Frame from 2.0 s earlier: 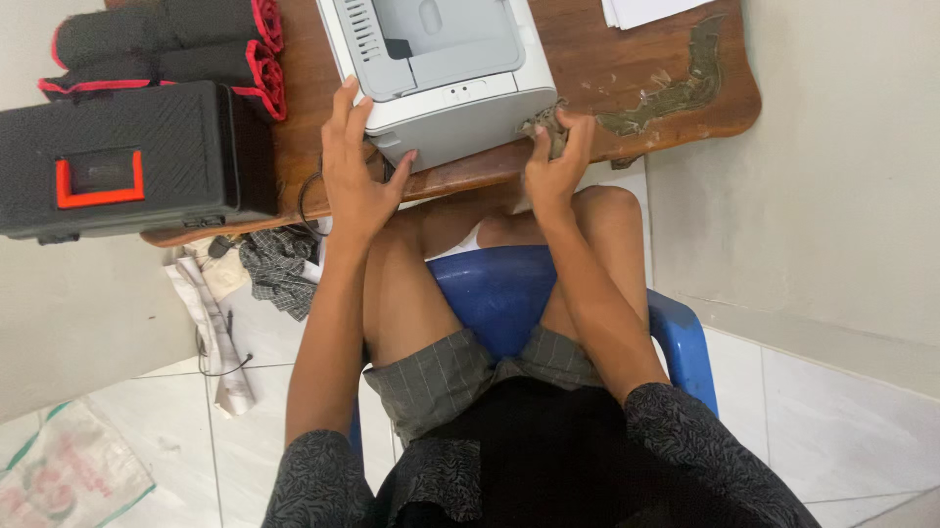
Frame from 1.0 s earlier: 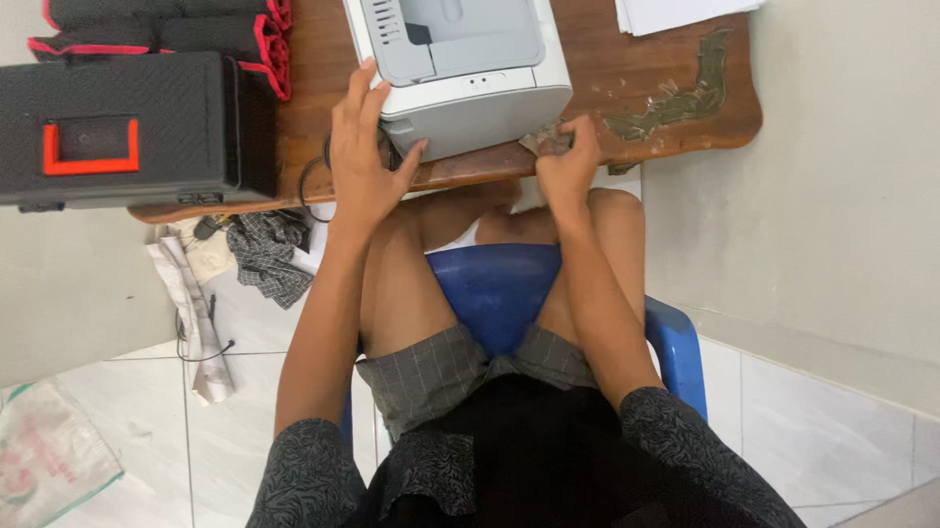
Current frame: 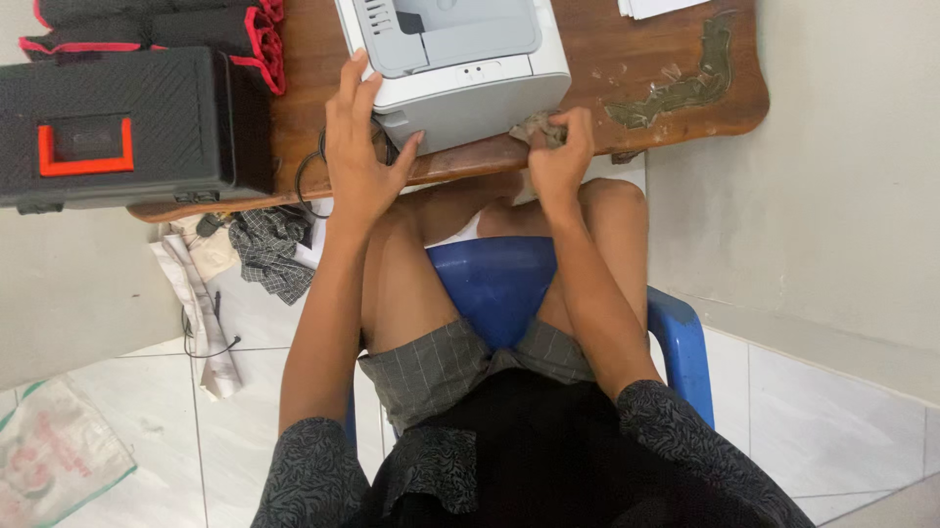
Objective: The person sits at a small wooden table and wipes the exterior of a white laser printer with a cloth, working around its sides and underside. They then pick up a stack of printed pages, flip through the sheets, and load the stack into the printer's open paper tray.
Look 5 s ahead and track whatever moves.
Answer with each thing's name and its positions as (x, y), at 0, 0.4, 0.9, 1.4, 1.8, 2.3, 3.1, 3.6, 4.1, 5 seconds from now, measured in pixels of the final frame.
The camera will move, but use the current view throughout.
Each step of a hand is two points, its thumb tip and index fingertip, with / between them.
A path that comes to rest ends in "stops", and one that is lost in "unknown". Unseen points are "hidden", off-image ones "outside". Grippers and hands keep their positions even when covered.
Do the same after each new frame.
crumpled olive-beige cloth: (539, 131) (544, 132) (539, 130) (535, 127) (534, 126) (531, 129) (521, 136) (510, 145) (510, 136) (513, 129)
right hand: (537, 130)/(555, 123) (538, 129)/(560, 125) (532, 127)/(556, 125) (528, 124)/(549, 123) (526, 125)/(550, 124) (522, 126)/(546, 127) (514, 132)/(535, 130) (505, 138)/(526, 135) stops

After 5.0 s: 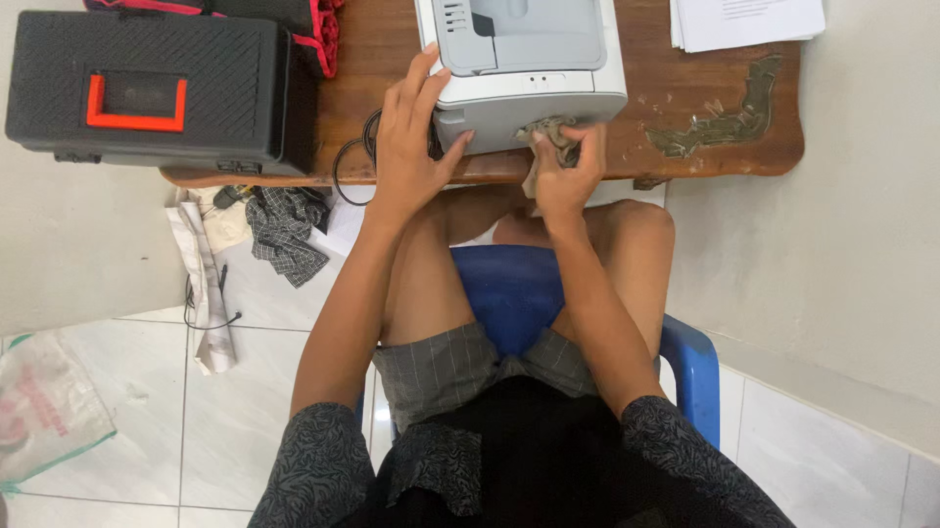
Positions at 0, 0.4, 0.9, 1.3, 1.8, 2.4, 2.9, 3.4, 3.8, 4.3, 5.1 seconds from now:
crumpled olive-beige cloth: (551, 139) (549, 136) (544, 141) (544, 137) (544, 140) (529, 154) (530, 147) (529, 141) (517, 142) (523, 147) (514, 156)
right hand: (539, 140)/(560, 142) (541, 132)/(559, 139) (536, 141)/(554, 145) (536, 140)/(552, 144) (536, 142)/(553, 144) (530, 146)/(537, 147) (526, 144)/(537, 143) (522, 144)/(533, 145) (513, 149)/(524, 147) (520, 148)/(532, 148) (515, 152)/(524, 152)

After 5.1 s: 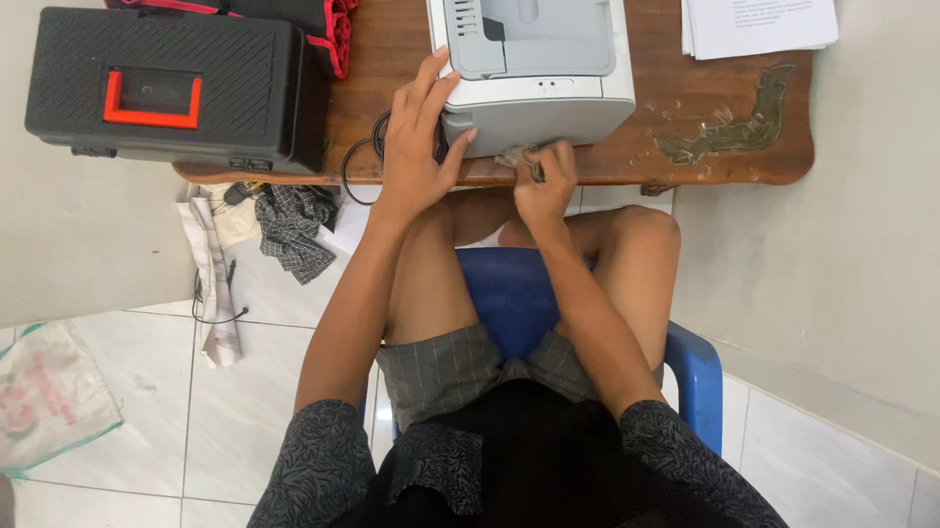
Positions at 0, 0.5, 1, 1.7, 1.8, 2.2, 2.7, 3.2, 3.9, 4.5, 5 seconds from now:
crumpled olive-beige cloth: (520, 160) (522, 156) (521, 158) (531, 145) (519, 155) (513, 156) (512, 153) (512, 145) (482, 160) (503, 156) (516, 162)
left hand: (471, 133)/(455, 76) (436, 133)/(458, 68) (399, 145)/(397, 152) (452, 139)/(452, 66) (454, 142)/(454, 64) (436, 141)/(452, 62) (426, 134)/(452, 59) (421, 128)/(454, 64) (417, 126)/(459, 64) (415, 129)/(454, 64) (410, 134)/(451, 65)
right hand: (521, 156)/(531, 156) (523, 155)/(533, 153) (518, 158)/(533, 157) (526, 150)/(541, 148) (516, 153)/(531, 152) (514, 154)/(525, 150) (512, 150)/(524, 150) (510, 146)/(520, 145) (483, 157)/(489, 156) (452, 165)/(445, 136) (460, 169)/(450, 148)

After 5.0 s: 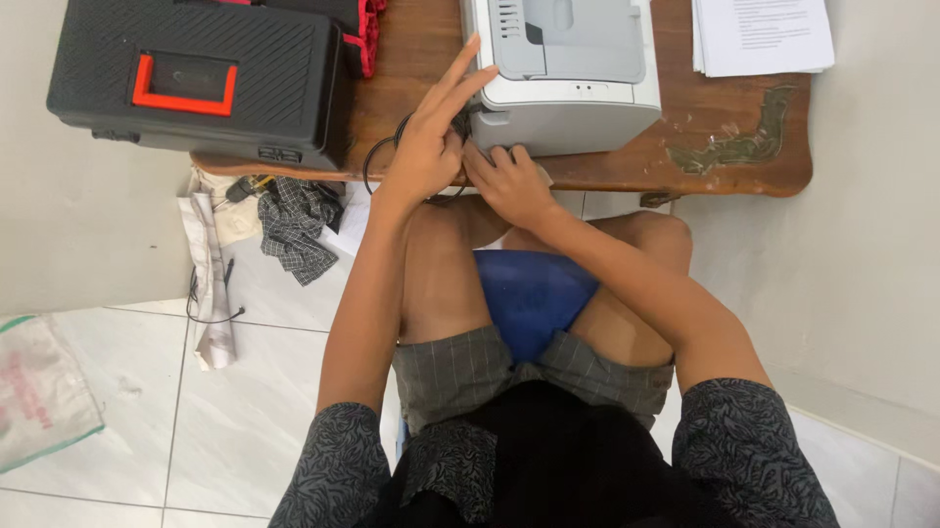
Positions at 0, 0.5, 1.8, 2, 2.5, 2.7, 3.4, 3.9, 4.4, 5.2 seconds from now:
crumpled olive-beige cloth: (538, 173) (544, 155) (584, 170) (559, 172) (502, 173) (593, 151) (644, 149) (659, 150) (631, 165) (619, 165)
left hand: (444, 140)/(493, 75) (450, 142)/(498, 82) (457, 142)/(502, 79) (457, 143)/(501, 80) (458, 146)/(495, 86) (458, 139)/(493, 84) (461, 132)/(498, 84) (465, 128)/(496, 87) (467, 125)/(494, 85) (454, 136)/(488, 87)
right hand: (482, 177)/(474, 156) (548, 173)/(535, 160) (582, 190)/(573, 172) (554, 192)/(544, 174) (498, 198)/(484, 185) (591, 165)/(595, 153) (683, 145)/(682, 122) (637, 154)/(681, 138) (619, 165)/(652, 138) (594, 162)/(639, 138)

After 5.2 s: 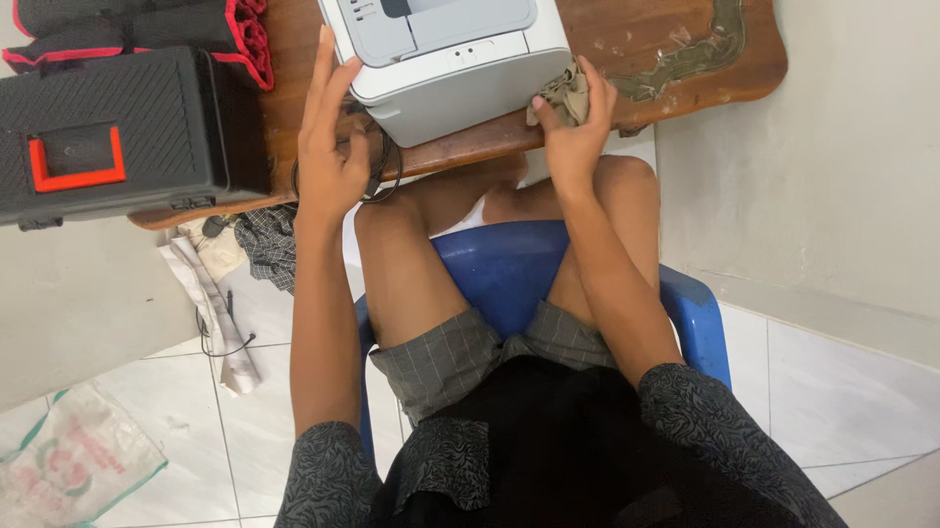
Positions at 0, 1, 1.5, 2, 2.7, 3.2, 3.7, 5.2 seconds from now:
crumpled olive-beige cloth: (562, 97) (590, 77) (589, 74) (566, 86) (571, 41) (440, 59) (457, 46) (532, 23)
right hand: (535, 101)/(578, 59) (574, 86)/(592, 41) (572, 77)/(597, 47) (550, 97)/(566, 71) (571, 69)/(570, 22) (474, 95)/(432, 61) (475, 83)/(440, 46) (520, 43)/(516, 23)

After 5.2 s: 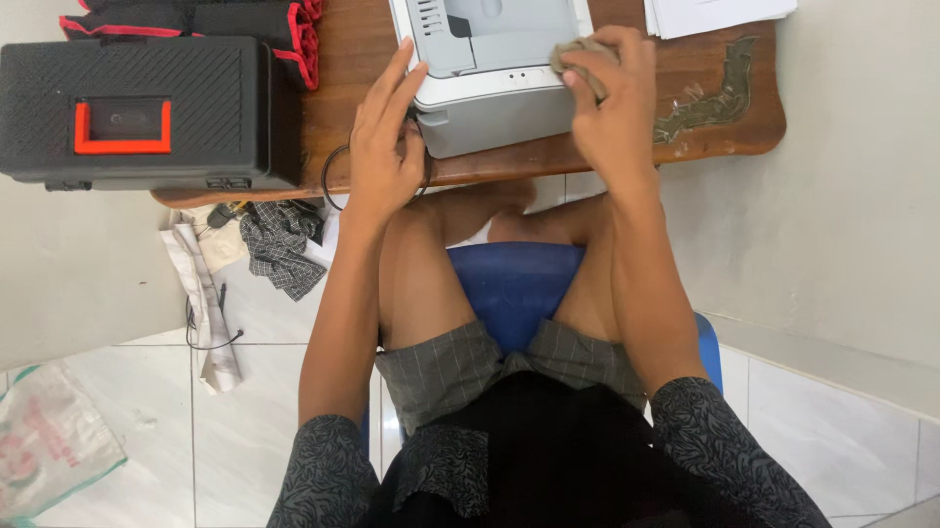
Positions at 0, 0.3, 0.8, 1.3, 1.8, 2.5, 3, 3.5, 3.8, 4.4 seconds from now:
crumpled olive-beige cloth: (580, 62) (562, 71) (511, 76) (463, 69) (492, 133) (451, 137) (534, 115) (575, 115) (556, 120) (566, 141)
left hand: (406, 134)/(423, 66) (405, 134)/(424, 70) (406, 127)/(422, 64) (406, 131)/(420, 69) (409, 131)/(423, 69) (400, 137)/(420, 73) (401, 132)/(425, 71) (435, 129)/(416, 64) (441, 120)/(414, 65) (443, 122)/(413, 67)
right hand: (566, 77)/(565, 59) (549, 85)/(545, 68) (504, 101)/(501, 86) (456, 97)/(452, 78) (496, 142)/(483, 135) (455, 151)/(443, 140) (517, 129)/(521, 119) (557, 122)/(572, 110) (541, 132)/(553, 120) (551, 136)/(578, 123)

